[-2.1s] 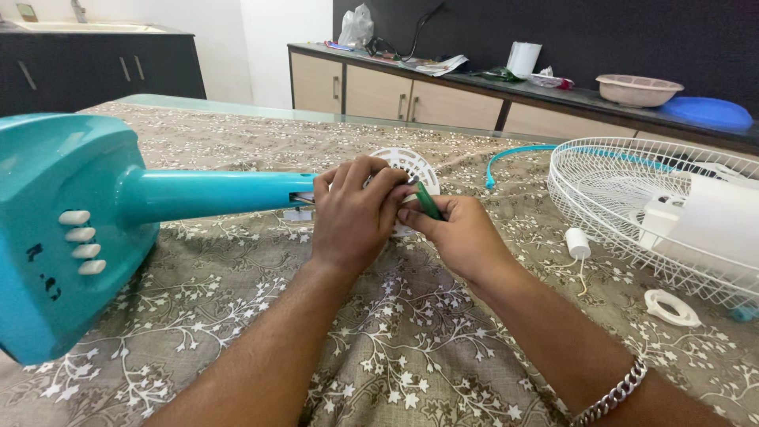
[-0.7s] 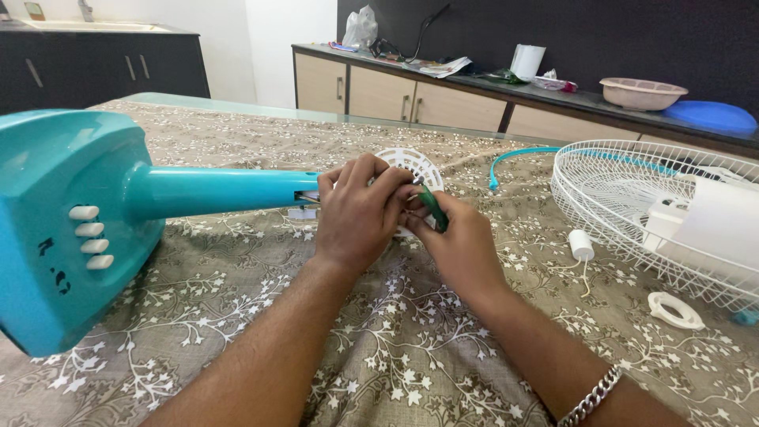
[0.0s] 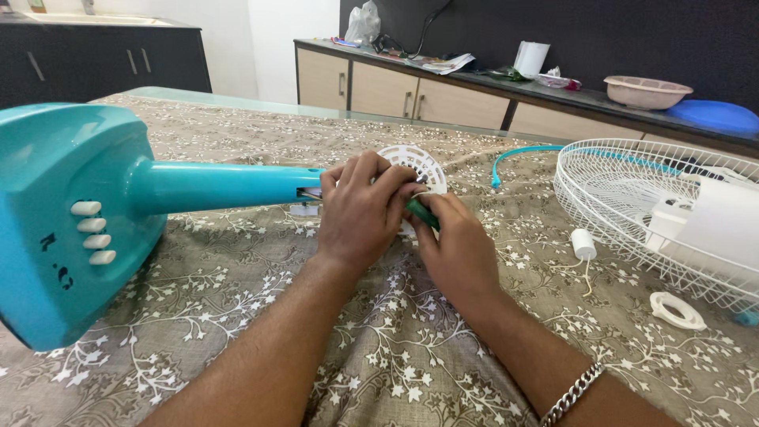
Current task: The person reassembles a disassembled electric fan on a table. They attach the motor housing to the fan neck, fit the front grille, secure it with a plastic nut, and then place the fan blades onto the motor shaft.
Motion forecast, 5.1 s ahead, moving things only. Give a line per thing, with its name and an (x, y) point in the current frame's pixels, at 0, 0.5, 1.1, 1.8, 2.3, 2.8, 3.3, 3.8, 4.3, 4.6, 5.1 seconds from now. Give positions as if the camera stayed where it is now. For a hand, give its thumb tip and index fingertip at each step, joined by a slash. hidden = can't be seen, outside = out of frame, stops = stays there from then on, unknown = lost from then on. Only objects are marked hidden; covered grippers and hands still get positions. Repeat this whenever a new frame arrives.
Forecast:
green-handled screwdriver: (421, 212) (424, 216) (426, 218) (462, 195) (452, 204) (433, 207) (444, 202) (440, 207) (442, 204) (438, 203) (429, 199)
right hand: (414, 221)/(420, 201) (415, 223)/(418, 204) (408, 220)/(425, 213) (451, 201)/(450, 193) (432, 210)/(444, 200) (421, 217)/(450, 182) (428, 205)/(443, 188) (424, 216)/(431, 202) (427, 211)/(447, 189) (422, 214)/(455, 166) (434, 201)/(432, 160)

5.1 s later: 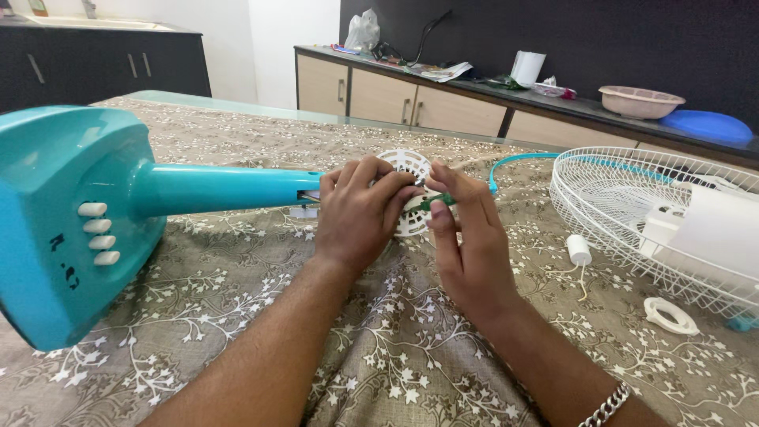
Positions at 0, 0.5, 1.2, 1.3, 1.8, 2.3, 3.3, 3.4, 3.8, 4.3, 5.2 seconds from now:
right hand: (434, 206)/(433, 166) (419, 215)/(416, 183) (417, 217)/(414, 187) (422, 211)/(419, 180) (426, 206)/(423, 167) (416, 210)/(417, 171) (431, 214)/(432, 171) (428, 211)/(427, 175) (424, 211)/(424, 175) (420, 216)/(425, 174) (427, 218)/(425, 180)

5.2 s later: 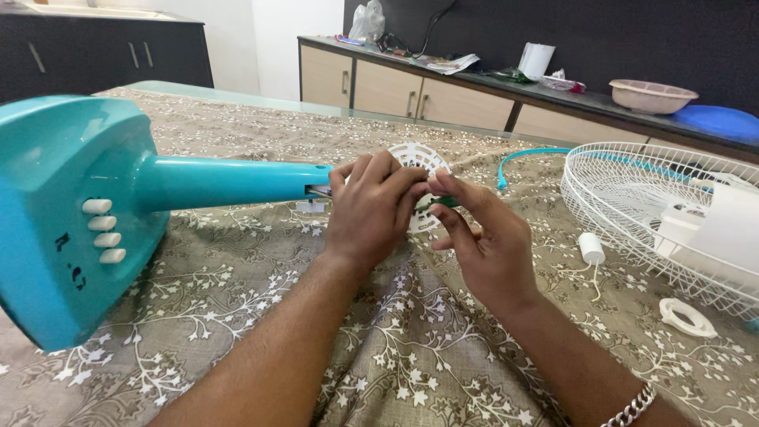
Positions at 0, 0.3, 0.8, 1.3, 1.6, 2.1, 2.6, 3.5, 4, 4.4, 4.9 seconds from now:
green-handled screwdriver: (440, 203) (442, 201) (448, 199) (442, 206) (451, 200) (445, 205) (448, 201) (447, 202) (440, 208) (445, 206) (464, 196)
right hand: (440, 213)/(439, 173) (439, 213)/(436, 177) (439, 204)/(443, 164) (436, 211)/(438, 187) (443, 204)/(448, 189) (436, 211)/(444, 187) (447, 205)/(450, 179) (447, 206)/(445, 177) (430, 219)/(433, 189) (433, 212)/(434, 175) (450, 200)/(456, 173)

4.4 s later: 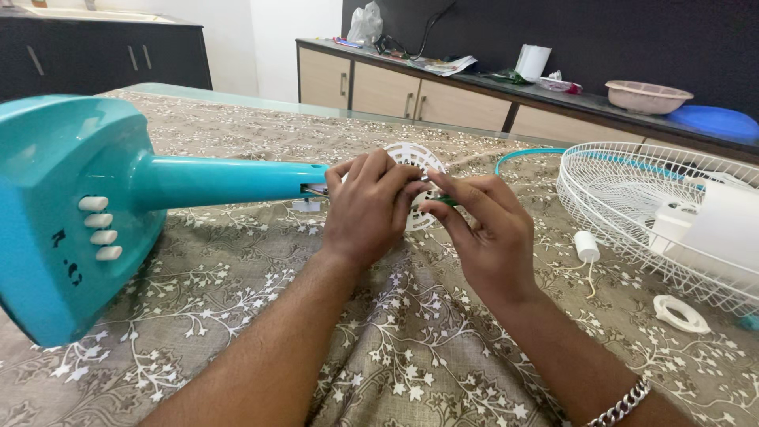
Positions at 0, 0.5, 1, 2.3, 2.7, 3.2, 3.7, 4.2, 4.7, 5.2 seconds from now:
teal table fan body with motor: (176, 181) (176, 181) (193, 182) (192, 167) (195, 167) (193, 168) (188, 163) (196, 167) (191, 175) (194, 156)
green-handled screwdriver: (441, 203) (462, 192) (451, 244) hidden (556, 250) stops
white plastic motor cover: (725, 230) (725, 230) (725, 230) (725, 230) (725, 230) (725, 230) (725, 230) (725, 230) outside outside
left hand: (418, 184)/(416, 177) (420, 186)/(417, 179) (418, 228)/(420, 205) (359, 236)/(380, 159) (362, 236)/(376, 167) (366, 240)/(375, 168) (367, 266)/(356, 160) (317, 166)/(315, 189) (317, 163)/(322, 180) (321, 160)/(320, 172)
right hand: (430, 209)/(431, 172) (447, 197)/(453, 171) (432, 202)/(419, 207) (463, 237)/(473, 215) (448, 252)/(454, 229) (444, 230)/(448, 224) (457, 223)/(446, 231) (661, 171)/(700, 167) (737, 256)/(745, 184) outside

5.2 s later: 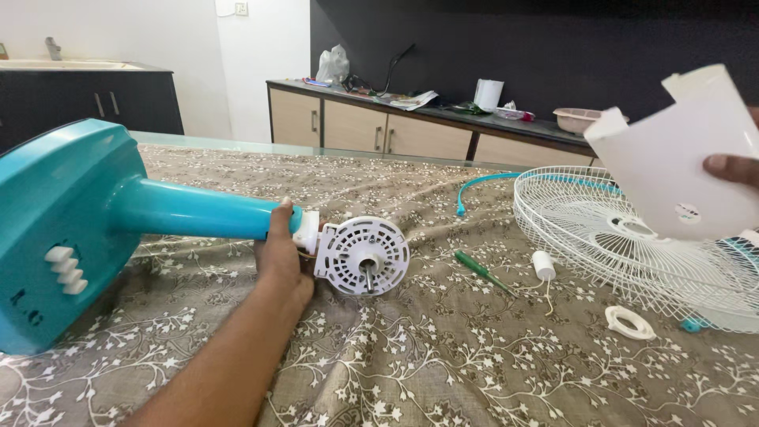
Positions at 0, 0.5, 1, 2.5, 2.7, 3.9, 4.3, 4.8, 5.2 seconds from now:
teal table fan body with motor: (160, 208) (176, 199) (186, 199) (163, 185) (159, 187) (172, 180) (161, 165) (168, 177) (156, 178)
white plastic motor cover: (682, 160) (464, 280) (463, 289) (442, 262) (442, 255) (356, 230) (354, 235) (355, 232) (352, 226)
left hand: (286, 201)/(287, 211) (287, 201)/(294, 212) (308, 206)/(312, 223) (287, 191)/(279, 191) (284, 190)/(282, 192) (284, 196)/(288, 198) (282, 192)/(267, 198) (275, 193)/(277, 201) (272, 192)/(275, 199)
right hand: (695, 185)/(706, 161) (474, 256)/(494, 234) (504, 362)/(509, 258) (501, 232)/(497, 228) (501, 228)/(504, 210) (411, 182)/(412, 194) (409, 194)/(413, 198) (398, 193)/(421, 190) (389, 186)/(399, 187)

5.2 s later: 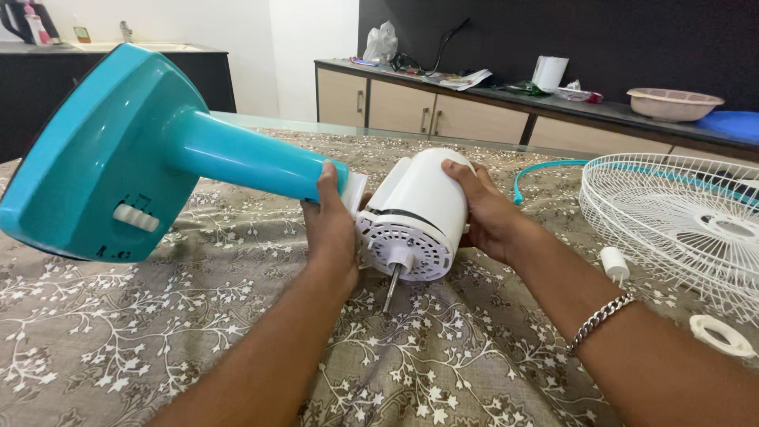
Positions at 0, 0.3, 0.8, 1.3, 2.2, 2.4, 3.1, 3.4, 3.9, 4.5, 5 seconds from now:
teal table fan body with motor: (219, 147) (230, 146) (233, 143) (227, 163) (207, 193) (198, 190) (217, 188) (212, 180) stops
white plastic motor cover: (427, 196) (427, 205) (423, 210) (433, 195) (433, 226) (429, 224) (426, 221) stops
left hand: (328, 166)/(327, 174) (333, 166)/(333, 173) (333, 167)/(330, 174) (320, 159)/(338, 177) (361, 204)/(352, 228) (366, 198)/(328, 167) (389, 195)/(387, 143) (383, 190)/(383, 146) (386, 181)/(381, 146) (399, 173)/(378, 141) (403, 164)/(373, 147)
right hand: (448, 164)/(454, 167) (451, 171)/(446, 177) (444, 174)/(438, 183) (441, 234)/(450, 161) (433, 213)/(473, 133) (435, 204)/(477, 132) (413, 212)/(454, 154) (407, 212)/(447, 165) (396, 182)/(451, 161) (401, 177)/(451, 161) (407, 172)/(452, 156)

